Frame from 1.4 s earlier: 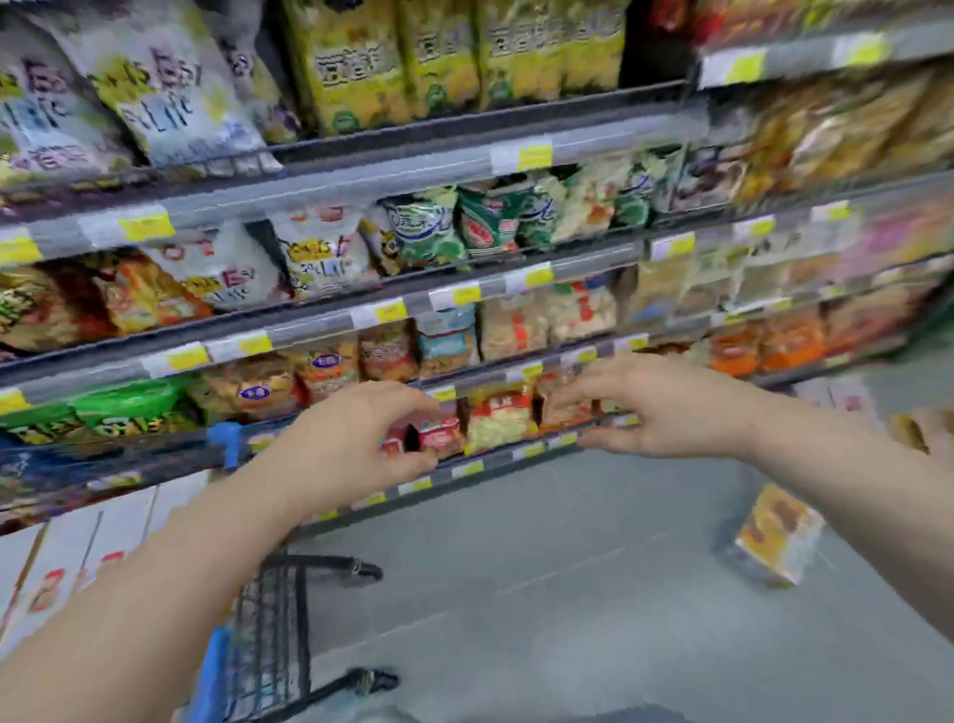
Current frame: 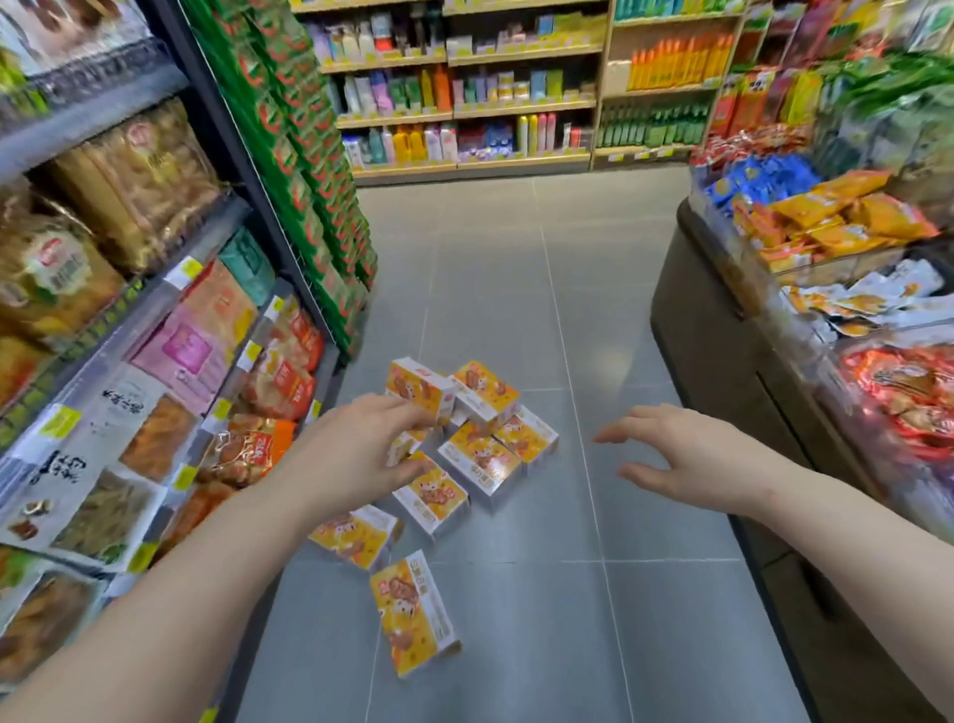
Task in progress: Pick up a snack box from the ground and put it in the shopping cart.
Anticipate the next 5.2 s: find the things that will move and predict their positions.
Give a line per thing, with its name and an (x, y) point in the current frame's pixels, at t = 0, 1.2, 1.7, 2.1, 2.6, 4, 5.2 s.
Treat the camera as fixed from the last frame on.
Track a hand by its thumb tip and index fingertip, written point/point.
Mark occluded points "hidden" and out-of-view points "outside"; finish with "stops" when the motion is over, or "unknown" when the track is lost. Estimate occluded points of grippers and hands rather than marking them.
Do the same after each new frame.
yellow and white snack box: (483, 391) (483, 391) (483, 391) (485, 391) (483, 395) (439, 231) (377, 595)
left hand: (441, 449)/(453, 402) (482, 273)/(483, 268) (470, 324)/(471, 318) (480, 371)/(475, 355) (485, 374)/(472, 353) (416, 258)/(387, 223) (491, 669)/outside
right hand: (605, 458)/(578, 427) (559, 279)/(552, 279) (527, 333)/(526, 332) (515, 389)/(520, 389) (500, 396)/(511, 397) (477, 222)/(450, 199) (424, 479)/(291, 535)

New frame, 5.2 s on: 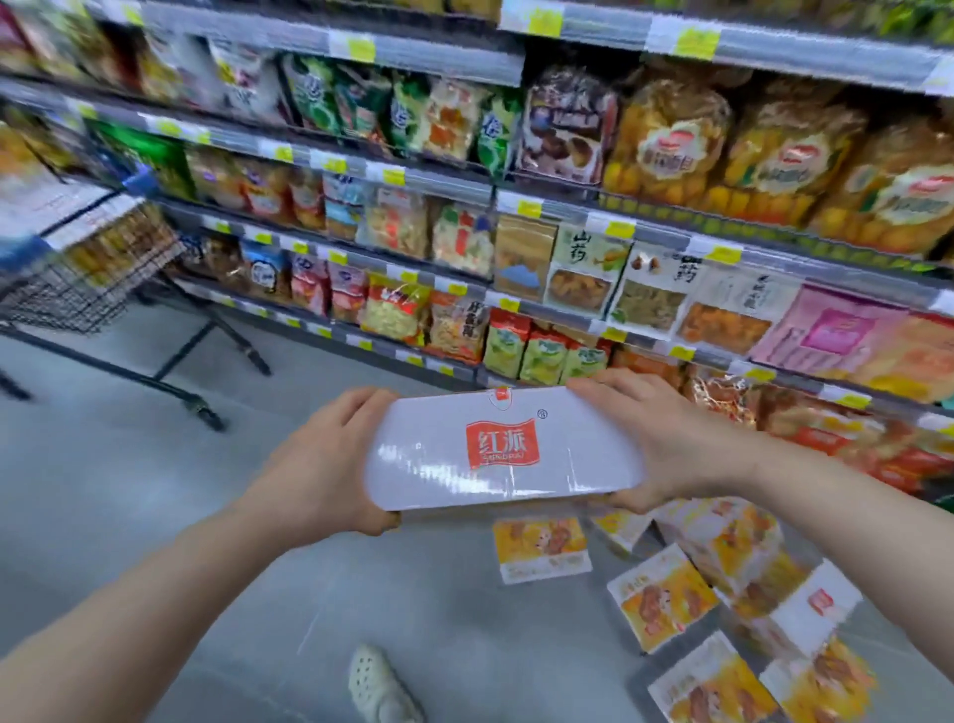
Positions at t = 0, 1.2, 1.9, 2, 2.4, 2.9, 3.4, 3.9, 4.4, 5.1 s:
yellow and white snack box: (499, 449) (104, 151) outside outside outside outside outside outside outside hidden
left hand: (403, 523)/(405, 398) (56, 182)/(34, 161) outside outside outside outside outside outside outside (72, 56)/(124, 56)
right hand: (593, 505)/(555, 374) (183, 165)/(128, 123) (34, 99)/outside (23, 97)/outside (1, 99)/outside (1, 119)/outside (20, 126)/outside outside outside (138, 89)/(162, 84)

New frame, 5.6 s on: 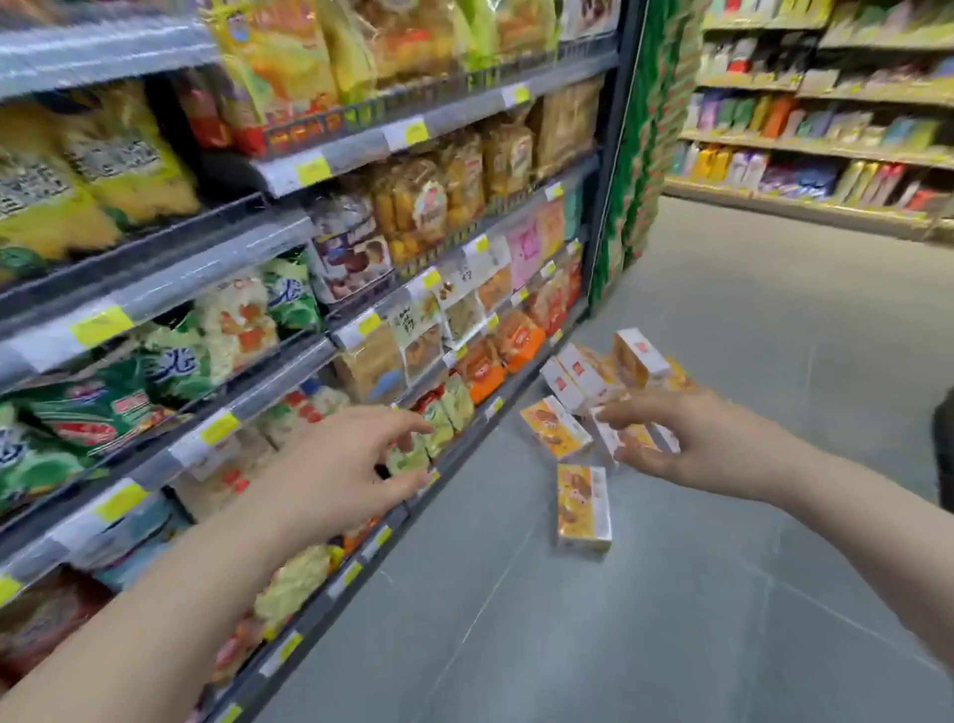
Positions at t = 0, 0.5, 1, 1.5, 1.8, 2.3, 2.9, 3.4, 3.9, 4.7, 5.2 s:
yellow and white snack box: (583, 507) (583, 507) (583, 507) (583, 507) (583, 507) (585, 503) (579, 499) (579, 394) (566, 269) (440, 208) (378, 304)
left hand: (449, 458)/(456, 406) (709, 368)/(705, 340) (597, 331)/(594, 320) (570, 325)/(565, 322) (568, 390)/(561, 386) (568, 501)/(550, 503) (588, 500)/(547, 507) (563, 406)/(541, 379) (549, 281)/(524, 244) (443, 233)/(377, 207) (429, 324)/(330, 317)
right hand: (605, 447)/(581, 410) (840, 380)/(810, 359) (698, 328)/(681, 320) (637, 331)/(619, 330) (623, 375)/(602, 374) (583, 469)/(559, 463) (588, 468)/(570, 452) (603, 385)/(599, 353) (604, 270)/(577, 237) (477, 215)/(423, 172) (402, 285)/(320, 276)

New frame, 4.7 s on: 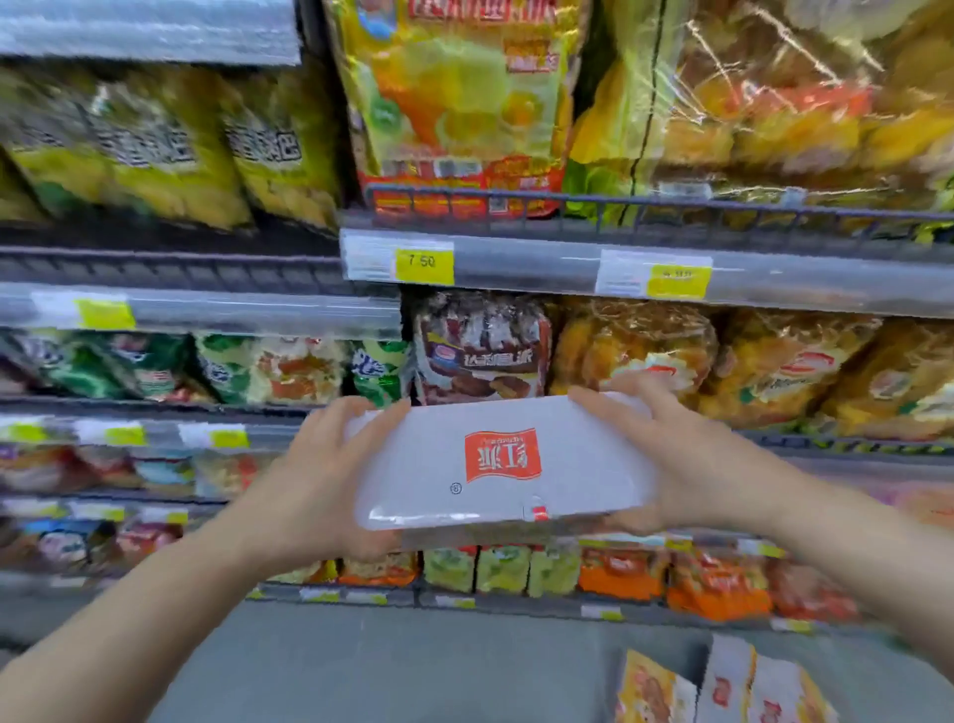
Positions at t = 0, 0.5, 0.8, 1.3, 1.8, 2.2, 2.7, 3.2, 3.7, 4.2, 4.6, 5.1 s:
yellow and white snack box: (504, 467) (192, 569) outside outside outside outside outside outside outside outside outside hidden
left hand: (410, 546)/(413, 383) outside outside outside outside outside outside outside outside outside outside outside
right hand: (593, 520)/(560, 372) (292, 550)/(190, 448) outside outside outside outside outside outside outside outside outside outside

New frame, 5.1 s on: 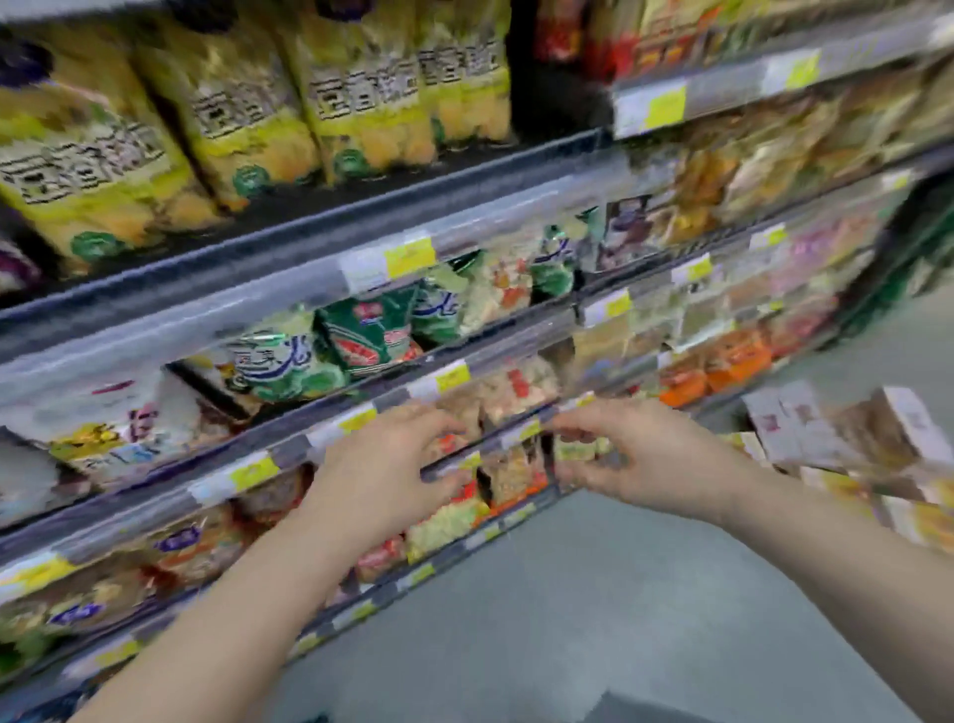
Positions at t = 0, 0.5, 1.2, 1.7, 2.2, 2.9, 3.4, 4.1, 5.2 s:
yellow and white snack box: (741, 449) (741, 449) (741, 449) (741, 449) (741, 449) (751, 474) (766, 465) (934, 377) outside
left hand: (497, 460)/(479, 415) (902, 445)/(885, 405) outside outside (843, 375)/(845, 369) (731, 453)/(723, 439) (755, 445)/(735, 442) (902, 366)/(890, 339) outside
right hand: (535, 468)/(529, 420) outside outside outside (943, 434)/(936, 429) (765, 504)/(766, 511) (787, 494)/(793, 498) outside outside

